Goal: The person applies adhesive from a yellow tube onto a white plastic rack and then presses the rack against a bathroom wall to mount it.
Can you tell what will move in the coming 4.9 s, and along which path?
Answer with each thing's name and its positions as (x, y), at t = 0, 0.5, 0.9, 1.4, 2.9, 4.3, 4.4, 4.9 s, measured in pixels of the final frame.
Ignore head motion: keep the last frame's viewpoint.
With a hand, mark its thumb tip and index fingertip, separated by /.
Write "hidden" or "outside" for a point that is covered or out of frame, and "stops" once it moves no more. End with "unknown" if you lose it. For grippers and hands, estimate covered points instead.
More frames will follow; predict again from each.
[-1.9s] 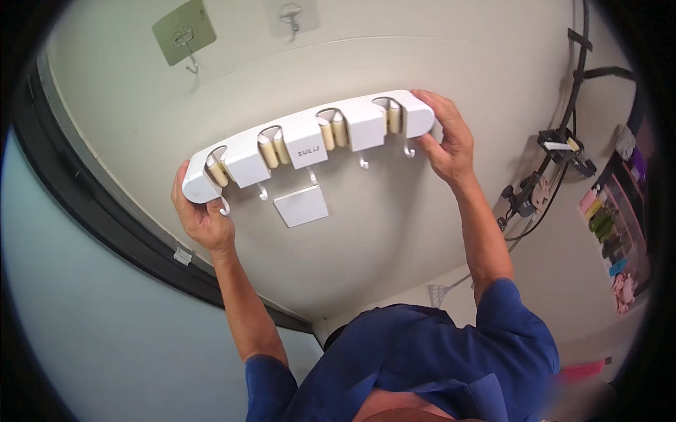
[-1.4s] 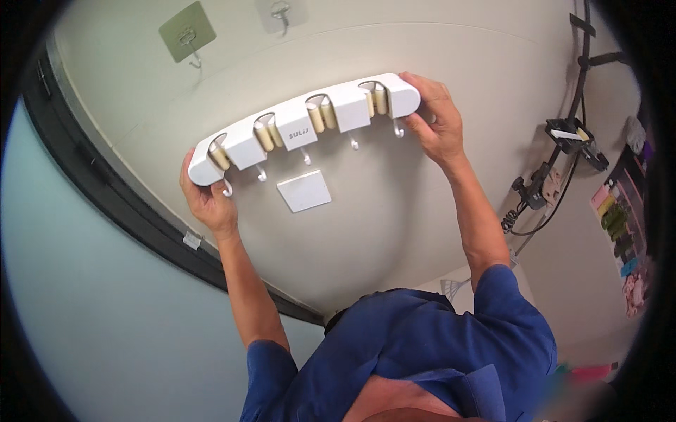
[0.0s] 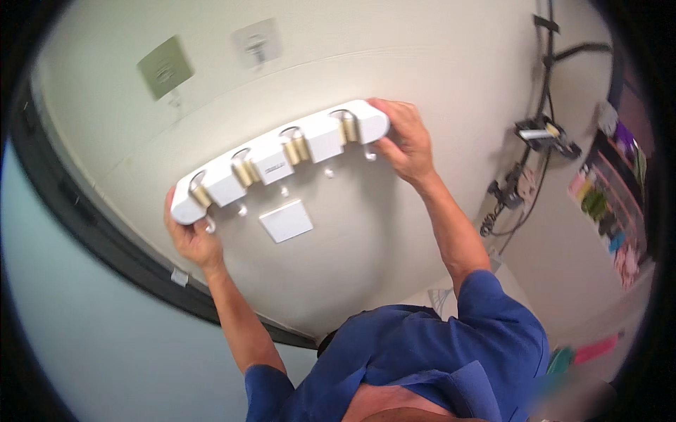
white plastic mop holder rack: (269, 157) (288, 143) (278, 147) (250, 152) (274, 146) (256, 122) (256, 122) (248, 125)
left hand: (196, 209)/(171, 192) (218, 186)/(191, 173) (217, 188)/(189, 175) (196, 194)/(174, 184) (226, 177)/(205, 170) (209, 153)/(192, 146) stops
right hand: (375, 136)/(372, 102) (378, 130)/(378, 100) (363, 131)/(362, 103) (334, 131)/(329, 105) (338, 133)/(335, 114) (317, 109)/(313, 89) (317, 109)/(313, 89) (303, 113)/(301, 94)

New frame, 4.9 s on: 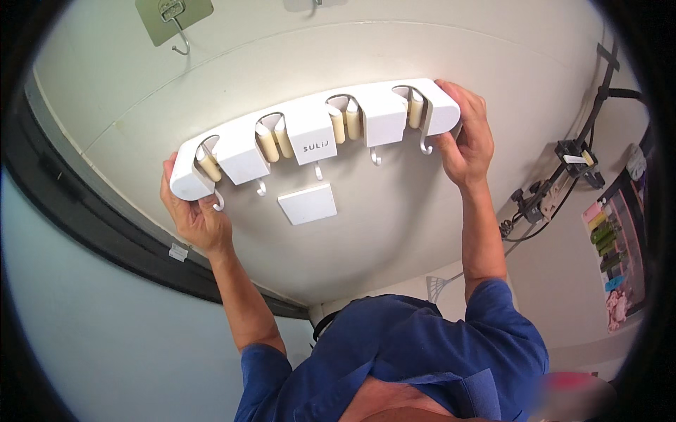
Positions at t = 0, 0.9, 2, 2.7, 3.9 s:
white plastic mop holder rack: (311, 130) (252, 140) (144, 259) (555, 283) hidden
left hand: (205, 185)/(170, 163) (159, 196)/(130, 174) (88, 280)/(71, 248) (515, 320)/(478, 311) unknown
right hand: (431, 126)/(442, 87) (419, 135)/(416, 75) (436, 203)/(453, 91) (576, 259)/(598, 233) unknown

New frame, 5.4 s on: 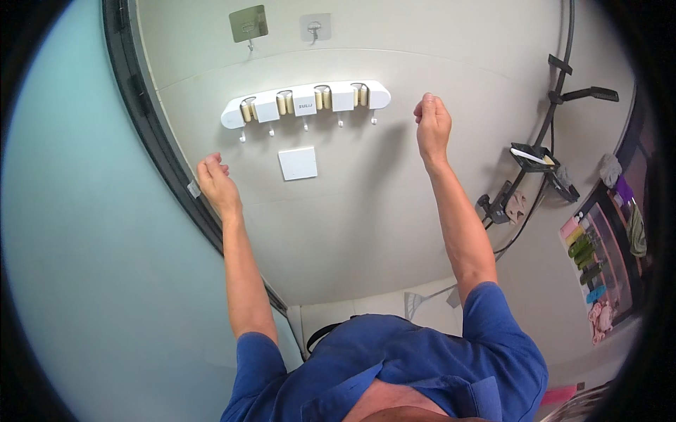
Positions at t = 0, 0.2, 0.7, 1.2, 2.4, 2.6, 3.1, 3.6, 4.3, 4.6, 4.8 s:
left hand: (209, 159)/(218, 155) (210, 146)/(217, 142) (245, 78)/(247, 81) (271, 45)/(271, 54) (292, 39)/(287, 48) (307, 41)/(301, 50) (322, 42)/(317, 47) (251, 65)/(247, 72) (245, 66)/(247, 74) (289, 51)/(285, 58) (292, 59)/(289, 65)
right hand: (428, 95)/(419, 113) (430, 92)/(423, 106) (362, 58)/(364, 67) (344, 35)/(349, 42) (310, 44)/(320, 46) (353, 44)/(361, 46) (353, 43)/(359, 48) (278, 68)/(287, 69) (276, 70)/(285, 70) (333, 46)/(339, 51) (336, 51)/(340, 56)

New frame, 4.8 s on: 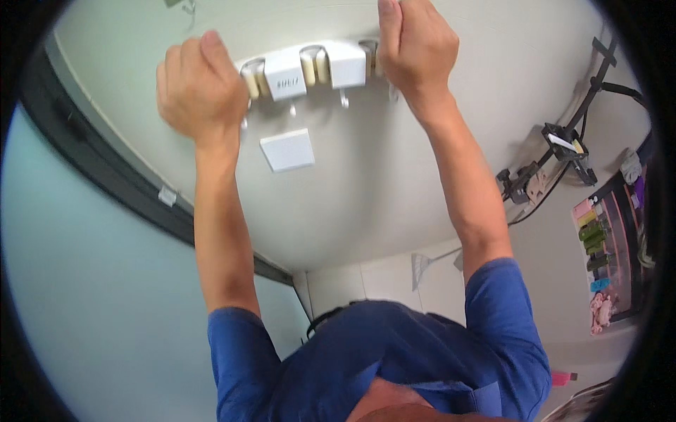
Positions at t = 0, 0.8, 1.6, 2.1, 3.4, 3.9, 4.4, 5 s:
left hand: (218, 41)/(215, 62) (371, 1)/(339, 25) (433, 7)/outside (378, 15)/(368, 8) (79, 122)/(89, 122) (50, 111)/(57, 122) (84, 55)/(64, 90) unknown
right hand: (381, 1)/(395, 21) (439, 23)/(446, 47) (447, 28)/(456, 7) (403, 32)/(407, 11) (132, 115)/(137, 78) (95, 92)/(111, 52) outside (621, 322)/(610, 308)

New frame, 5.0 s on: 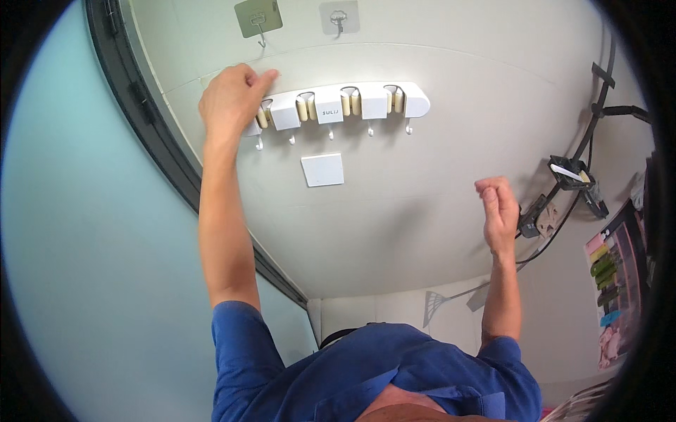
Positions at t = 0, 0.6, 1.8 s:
left hand: (268, 70)/(253, 85) (293, 92)/(266, 111) (474, 320)/(476, 325)
right hand: (486, 188)/(480, 188) (519, 260)/(506, 263) (532, 307)/(533, 308)

